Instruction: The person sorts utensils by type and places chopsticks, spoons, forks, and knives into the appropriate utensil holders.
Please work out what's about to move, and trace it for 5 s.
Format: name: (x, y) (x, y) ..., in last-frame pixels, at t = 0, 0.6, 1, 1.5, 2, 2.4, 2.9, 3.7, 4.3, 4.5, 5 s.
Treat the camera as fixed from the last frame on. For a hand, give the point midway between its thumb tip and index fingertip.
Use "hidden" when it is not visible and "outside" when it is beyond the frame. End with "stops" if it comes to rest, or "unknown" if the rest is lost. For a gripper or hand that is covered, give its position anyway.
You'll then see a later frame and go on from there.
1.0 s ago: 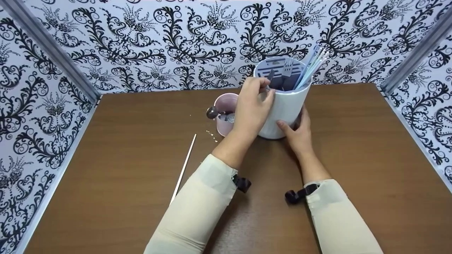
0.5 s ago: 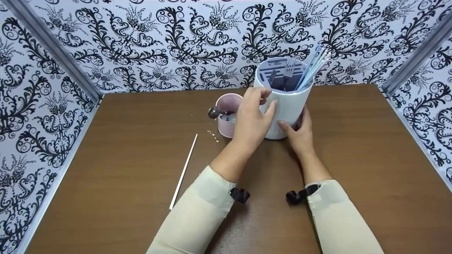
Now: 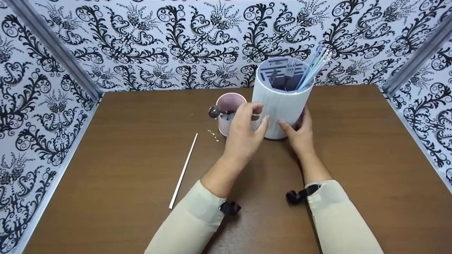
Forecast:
white chopstick: (184, 169) (184, 169) (184, 169) (184, 169) (184, 169) (184, 169) (184, 169) (188, 169) (191, 165) (192, 163) (198, 160)
left hand: (266, 114) (255, 131) (251, 134) (237, 140) (208, 139) (195, 144) (189, 160) (191, 167) (194, 167) (196, 166) (202, 164)

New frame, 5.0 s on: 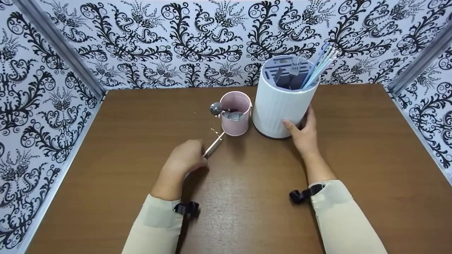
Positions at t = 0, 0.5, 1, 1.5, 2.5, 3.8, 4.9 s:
white chopstick: (202, 158) (211, 155) (227, 153) (250, 137) (294, 62) (313, 57) (320, 68)
left hand: (205, 163) (212, 159) (228, 155) (250, 141) (295, 73) (309, 66) (310, 73)

